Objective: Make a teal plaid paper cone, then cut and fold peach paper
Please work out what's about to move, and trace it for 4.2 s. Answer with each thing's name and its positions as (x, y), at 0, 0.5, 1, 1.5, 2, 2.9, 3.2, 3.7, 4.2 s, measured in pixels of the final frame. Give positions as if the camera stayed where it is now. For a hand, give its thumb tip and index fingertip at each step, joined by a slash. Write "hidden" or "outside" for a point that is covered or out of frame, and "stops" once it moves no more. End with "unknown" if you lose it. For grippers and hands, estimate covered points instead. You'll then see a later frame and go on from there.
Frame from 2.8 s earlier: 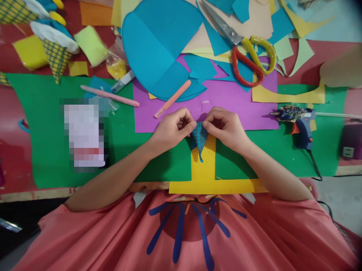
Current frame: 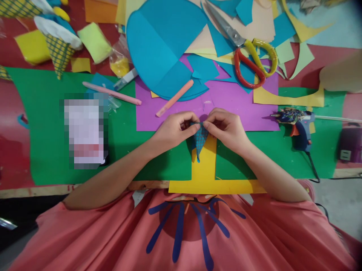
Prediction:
teal plaid paper cone: (200, 138) (200, 139) (203, 129) (204, 112) (209, 107) (205, 112) (206, 114) (206, 117) (206, 119)
left hand: (200, 127)/(196, 129) (200, 128)/(197, 130) (202, 127)/(202, 113) (197, 118)/(199, 107) (193, 112)/(193, 106) (188, 103)/(186, 106) (192, 107)/(190, 107) (194, 114)/(197, 106) (194, 115)/(199, 110)
right hand: (202, 123)/(206, 129) (201, 123)/(205, 130) (208, 116)/(212, 122) (219, 104)/(221, 112) (229, 99)/(228, 119) (257, 82)/(248, 105) (206, 125)/(208, 100) (208, 123)/(205, 106) (208, 123)/(205, 109)

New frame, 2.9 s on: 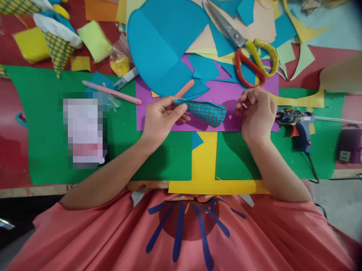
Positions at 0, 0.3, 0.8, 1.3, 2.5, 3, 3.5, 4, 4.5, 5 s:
teal plaid paper cone: (206, 112) (207, 114) (207, 117) (207, 119) (206, 112) (213, 115) (212, 114) (211, 113) (216, 106) (216, 105)
left hand: (189, 103)/(186, 106) (192, 108)/(191, 107) (195, 114)/(198, 106) (195, 115)/(200, 110) (188, 111)/(197, 104) (193, 124)/(208, 117) (191, 122)/(203, 116) (192, 118)/(194, 111) (187, 106)/(185, 104) (183, 101)/(185, 106)
right hand: (258, 82)/(248, 106) (206, 125)/(209, 101) (209, 123)/(206, 106) (209, 124)/(206, 109) (222, 109)/(223, 99) (224, 99)/(215, 105) (219, 105)/(219, 113) (220, 104)/(222, 113) (228, 97)/(226, 105) (230, 95)/(224, 100)

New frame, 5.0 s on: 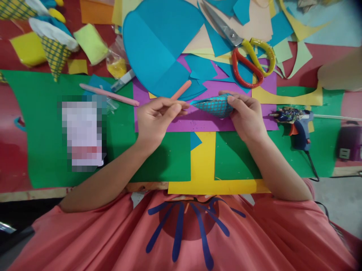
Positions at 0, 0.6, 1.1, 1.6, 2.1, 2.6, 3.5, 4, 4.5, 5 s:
teal plaid paper cone: (214, 105) (204, 119) (205, 120) (207, 121) (208, 120) (209, 119) (205, 115) (201, 123) (203, 123) (207, 124)
left hand: (180, 102)/(182, 107) (196, 123)/(203, 111) (195, 124)/(205, 114) (195, 126)/(205, 119) (195, 126)/(203, 118) (194, 126)/(201, 120) (186, 113)/(190, 109) (189, 114)/(192, 109) (191, 114)/(193, 109) (194, 118)/(195, 113)
right hand: (227, 94)/(221, 100) (214, 108)/(212, 113) (211, 112)/(206, 113) (208, 115)/(205, 116) (209, 114)/(207, 115) (213, 112)/(208, 107) (214, 109)/(210, 112) (199, 130)/(194, 115) (202, 129)/(193, 115) (203, 132)/(195, 118)

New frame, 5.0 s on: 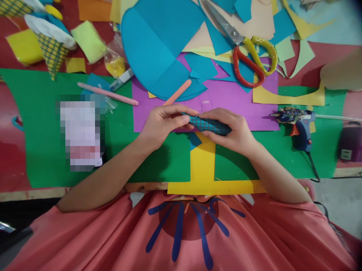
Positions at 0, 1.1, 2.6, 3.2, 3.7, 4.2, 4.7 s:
teal plaid paper cone: (207, 124) (206, 125) (208, 132) (208, 129) (207, 125) (207, 131) (202, 130)
left hand: (194, 118)/(195, 113) (195, 120)/(198, 115) (195, 134)/(196, 129) (191, 129)/(195, 117) (195, 120)/(192, 120) (194, 128)/(195, 129) (201, 122)/(198, 120)
right hand: (203, 133)/(195, 118) (202, 128)/(198, 116) (203, 137)/(193, 126) (206, 132)/(197, 124) (208, 129)/(198, 120) (206, 133)/(196, 125) (203, 132)/(197, 126)

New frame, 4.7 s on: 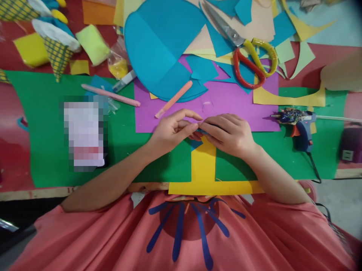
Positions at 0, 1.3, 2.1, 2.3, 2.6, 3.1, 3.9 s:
teal plaid paper cone: (203, 131) (213, 118) (210, 117) (211, 118) (212, 117) (215, 113) (205, 108)
left hand: (202, 123)/(199, 121) (194, 125)/(202, 119) (200, 121)/(203, 112) (201, 120)/(203, 112) (195, 115)/(196, 107) (196, 118)/(197, 109) (187, 108)/(187, 103)
right hand: (204, 132)/(198, 126) (205, 121)/(202, 101) (202, 122)/(197, 114) (205, 120)/(199, 116) (216, 110)/(202, 106) (204, 130)/(203, 99) (215, 115)/(214, 109)

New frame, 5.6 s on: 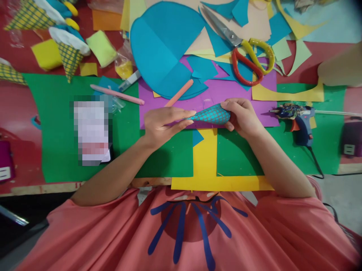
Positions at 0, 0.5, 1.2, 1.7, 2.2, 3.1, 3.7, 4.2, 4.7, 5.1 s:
teal plaid paper cone: (211, 114) (212, 111) (215, 113) (212, 110) (207, 113) (211, 113) (212, 112) (212, 111) (212, 108) (211, 105)
left hand: (194, 121)/(195, 117) (191, 115)/(190, 111) (191, 120)/(193, 120) (193, 119)/(195, 110) (195, 121)/(197, 114) (198, 127)/(205, 121) (202, 133)/(210, 119) (197, 122)/(200, 116) (195, 120)/(195, 114) (189, 115)/(190, 109)
right hand: (217, 102)/(229, 113) (220, 96)/(232, 110) (222, 100)/(231, 110) (222, 97)/(232, 110) (216, 108)/(215, 122) (208, 116)/(212, 90) (209, 113)/(212, 90) (211, 110)/(214, 87) (215, 104)/(216, 86) (228, 93)/(224, 91)

